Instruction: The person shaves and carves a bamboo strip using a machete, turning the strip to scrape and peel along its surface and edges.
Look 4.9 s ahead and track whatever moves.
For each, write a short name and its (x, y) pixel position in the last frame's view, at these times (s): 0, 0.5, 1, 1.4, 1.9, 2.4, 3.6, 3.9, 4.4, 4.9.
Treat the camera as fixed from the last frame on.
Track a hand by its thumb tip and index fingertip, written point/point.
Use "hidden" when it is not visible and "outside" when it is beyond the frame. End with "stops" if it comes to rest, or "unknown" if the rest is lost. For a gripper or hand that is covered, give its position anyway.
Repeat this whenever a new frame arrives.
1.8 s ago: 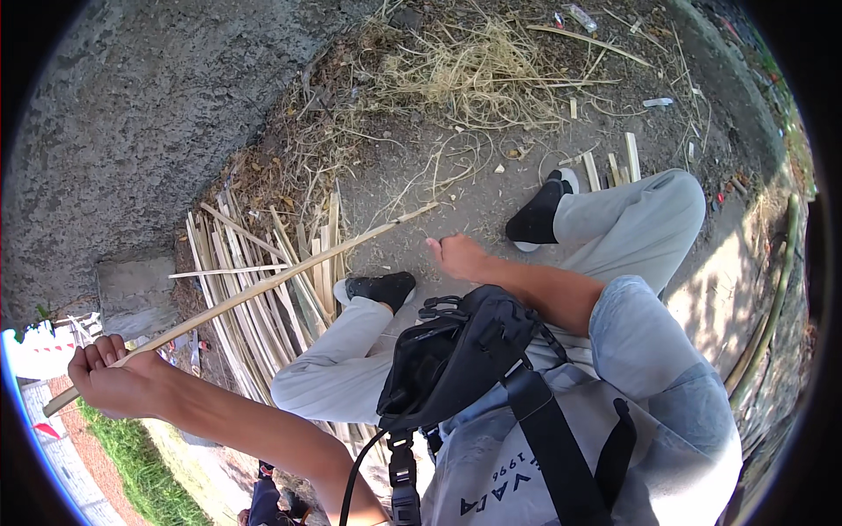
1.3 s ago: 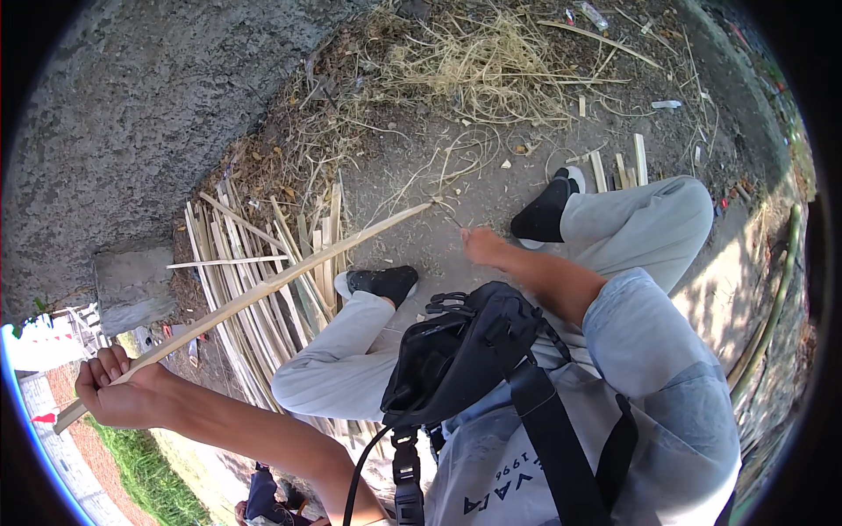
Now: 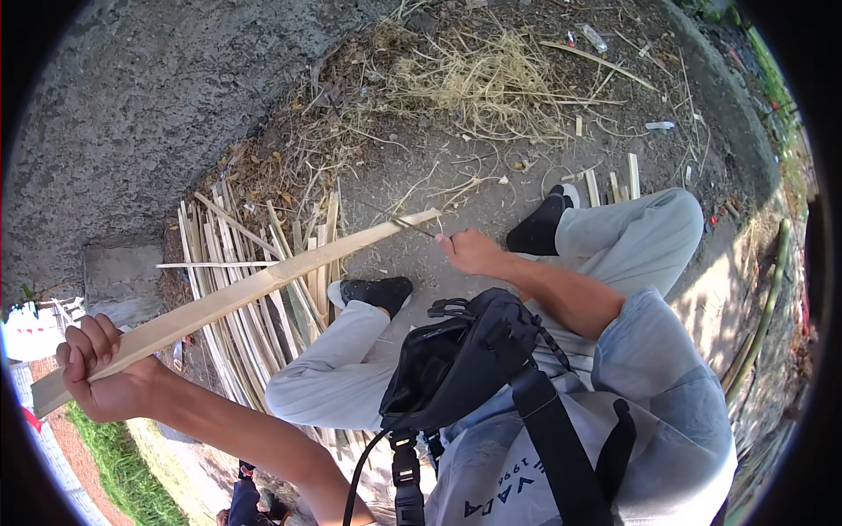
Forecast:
long bamboo strip: (274, 277) (282, 267) (279, 272) (260, 231) (250, 247) (256, 251) (289, 291) (292, 291) (261, 310) (277, 376)
machete with dark blade: (410, 226) (426, 218) (426, 212) (455, 217) (432, 224) (434, 223) (446, 217) (456, 213) (462, 214) (437, 201)
left hand: (72, 343)/(86, 369) (66, 348)/(75, 364) (64, 333)/(77, 357) (63, 253)/(73, 259) (72, 256)/(83, 273) (75, 276)/(89, 290) (107, 352)/(116, 357) (110, 352)/(121, 364) (104, 432)/(129, 451) (147, 503)/(177, 516)
right hand: (444, 234)/(459, 246) (459, 231)/(467, 243) (453, 227)/(467, 250) (461, 236)/(475, 262) (458, 234)/(472, 248) (453, 230)/(466, 248) (466, 233)/(479, 248) (473, 230)/(485, 245) (480, 230)/(494, 242) (458, 216)/(481, 246)

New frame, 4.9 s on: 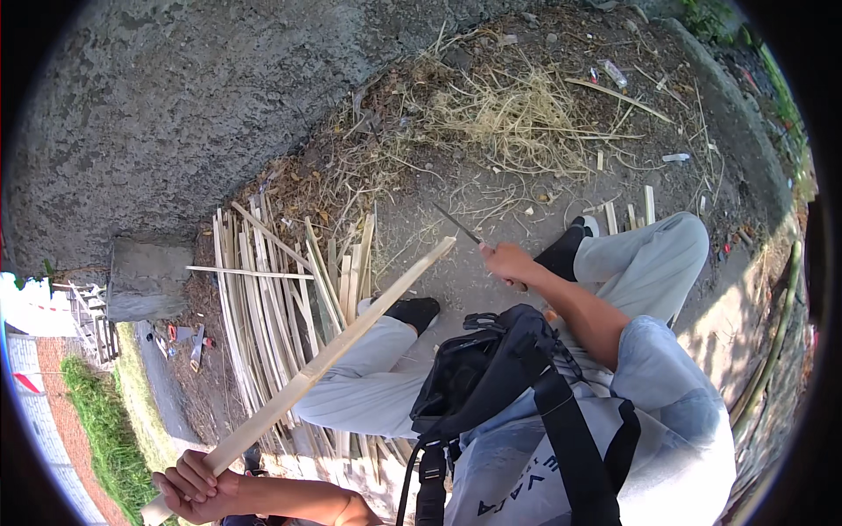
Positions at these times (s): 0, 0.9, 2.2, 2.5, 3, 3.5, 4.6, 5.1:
long bamboo strip: (309, 375) (324, 361) (275, 353) (262, 367) (303, 359) (290, 373) (271, 386) (289, 371)
machete with dark blade: (463, 229) (474, 261) (547, 198) (511, 197) (565, 122) (557, 160) hidden (523, 196)
left hand: (157, 481)/(186, 498) (181, 448)/(210, 470) outside outside outside outside outside outside
right hand: (482, 243)/(502, 272) (491, 265)/(491, 281) (545, 211)/(552, 223) (528, 207)/(541, 210) (576, 130)/(577, 130) (576, 154)/(592, 158) (475, 108)/(479, 109) (549, 197)/(565, 202)

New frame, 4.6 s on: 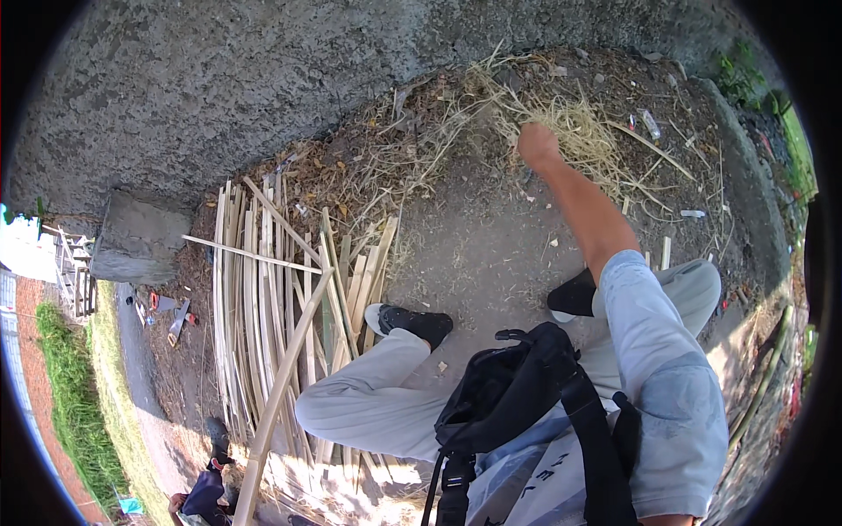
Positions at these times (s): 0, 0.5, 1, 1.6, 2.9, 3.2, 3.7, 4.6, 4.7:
long bamboo strip: (278, 389) (313, 380) (461, 240) (439, 178) (411, 169) (410, 173) (409, 173) (418, 206) (419, 207)
machete with dark blade: hidden (561, 229) (533, 205) (464, 204) (468, 198) (470, 199) (485, 219) (469, 240) (458, 241)
left hand: outside outside (197, 232)/(166, 218) (264, 45)/(259, 67) (255, 25)/(247, 48) (250, 25)/(225, 59) (266, 38)/(251, 61) (180, 93)/(183, 117) (174, 95)/(173, 124)
right hand: (526, 133)/(529, 135) (585, 234)/(599, 242) (552, 252)/(553, 249) (496, 233)/(498, 260) (491, 225)/(499, 254) (490, 223)/(494, 242) (495, 231)/(503, 252) (488, 248)/(491, 262) (481, 260)/(482, 273)

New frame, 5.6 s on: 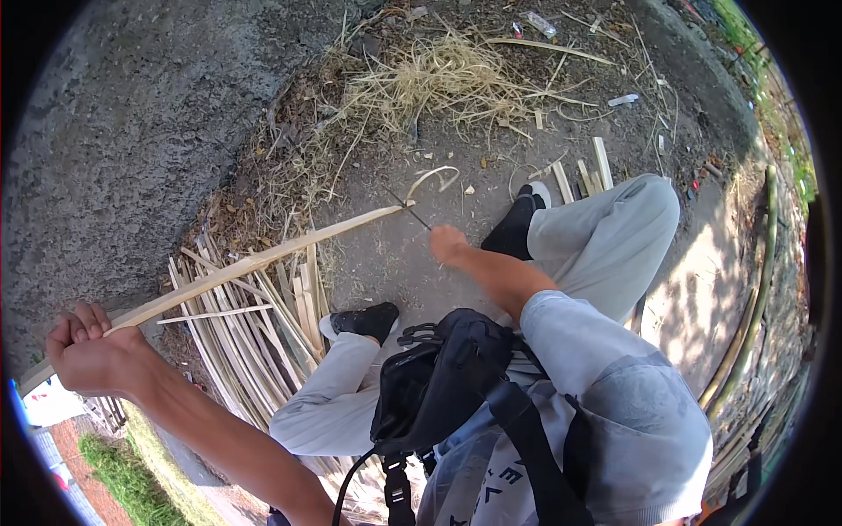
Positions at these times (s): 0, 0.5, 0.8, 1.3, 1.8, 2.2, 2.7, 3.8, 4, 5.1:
long bamboo strip: (247, 264) (228, 295) (238, 339) (250, 354) (241, 364) (232, 366) (229, 415) (180, 392) (153, 382) (191, 336)
machete with dark blade: (414, 214) (410, 224) (358, 272) (400, 257) (398, 257) (398, 178) (390, 239) (225, 334) (196, 329) (228, 288)
left hand: (63, 314)/(70, 342) (73, 353)/(82, 378) (91, 418)/(103, 442) (119, 446)/(131, 463) (128, 450)/(135, 463) (130, 460)/(121, 458) (152, 516)/(137, 517) (63, 421)/(73, 415) (37, 379)/(63, 395) (53, 384)/(89, 409)
right hand: (430, 234)/(433, 231) (431, 248)/(437, 243) (405, 287)/(409, 285) (441, 275)/(441, 272) (416, 277)/(428, 286) (418, 205)/(429, 219) (414, 244)/(425, 232) (282, 330)/(313, 333) (251, 335)/(280, 334) (269, 306)/(305, 314)

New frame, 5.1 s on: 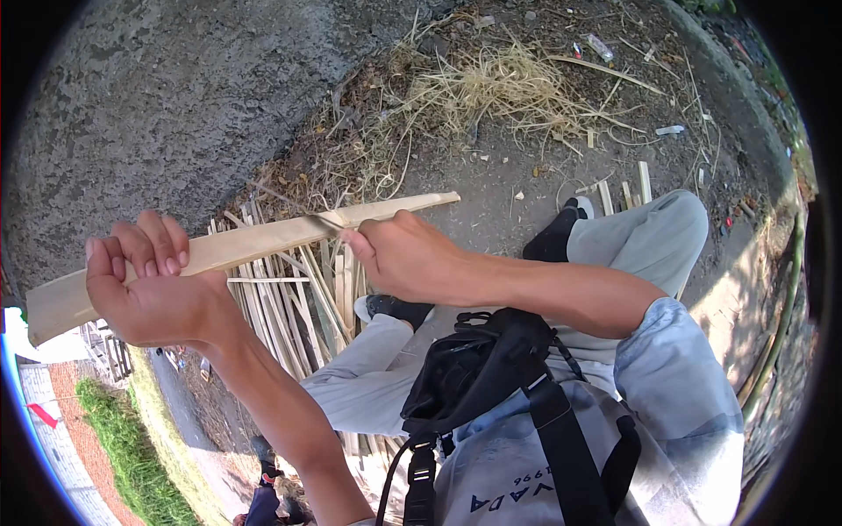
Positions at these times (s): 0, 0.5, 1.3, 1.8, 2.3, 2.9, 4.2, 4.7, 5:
long bamboo strip: (283, 235) (293, 234) (316, 225) (328, 226) (324, 229) (319, 226) (337, 214) (338, 216) (319, 244)
machete with dark blade: (313, 216) (318, 210) (373, 201) (389, 211) (428, 213) (371, 220) (464, 209) (472, 206) (474, 214)
left hand: (97, 244)/(131, 282) (93, 241)/(127, 281) (104, 263)/(133, 302) (94, 299)/(117, 330) (109, 280)/(128, 307) (91, 292)/(114, 322) (101, 260)/(126, 295) (116, 258)/(141, 295) (105, 307)/(131, 335)
right hand: (352, 241)/(381, 260) (359, 226)/(386, 250) (396, 211)/(408, 223) (411, 222)/(426, 234) (442, 222)/(458, 232) (424, 243)/(436, 248) (480, 232)/(484, 233) (484, 225)/(489, 229) (497, 236)/(502, 238)

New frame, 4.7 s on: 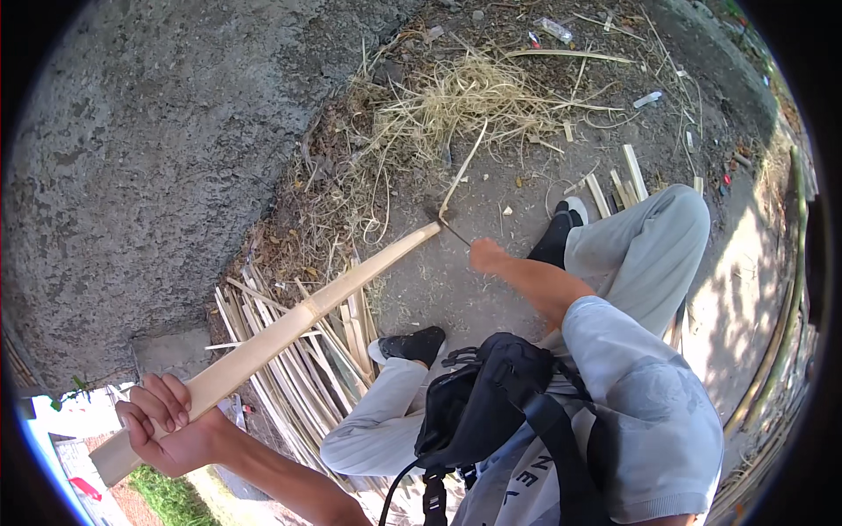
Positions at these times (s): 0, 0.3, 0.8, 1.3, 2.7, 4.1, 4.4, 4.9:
long bamboo strip: (303, 317) (294, 342) (297, 354) (301, 358) (303, 413) (224, 398) (219, 411) (217, 398)
machete with dark blade: (454, 231) (457, 239) (460, 246) (466, 250) (483, 233) (250, 308) (282, 303) (260, 295)
left hand: (126, 408)/(156, 430) (130, 440)/(159, 455) (143, 447)/(172, 463) (151, 455)/(179, 470) (178, 513)/(202, 513) (77, 405)/(109, 419) (72, 413)/(104, 426) (75, 405)/(105, 416)
right hand: (470, 248)/(476, 251) (484, 257)/(490, 257) (491, 265)/(491, 262) (486, 271)/(492, 270) (510, 235)/(512, 227) (318, 331)/(362, 339) (331, 328)/(380, 338) (330, 316)/(380, 322)

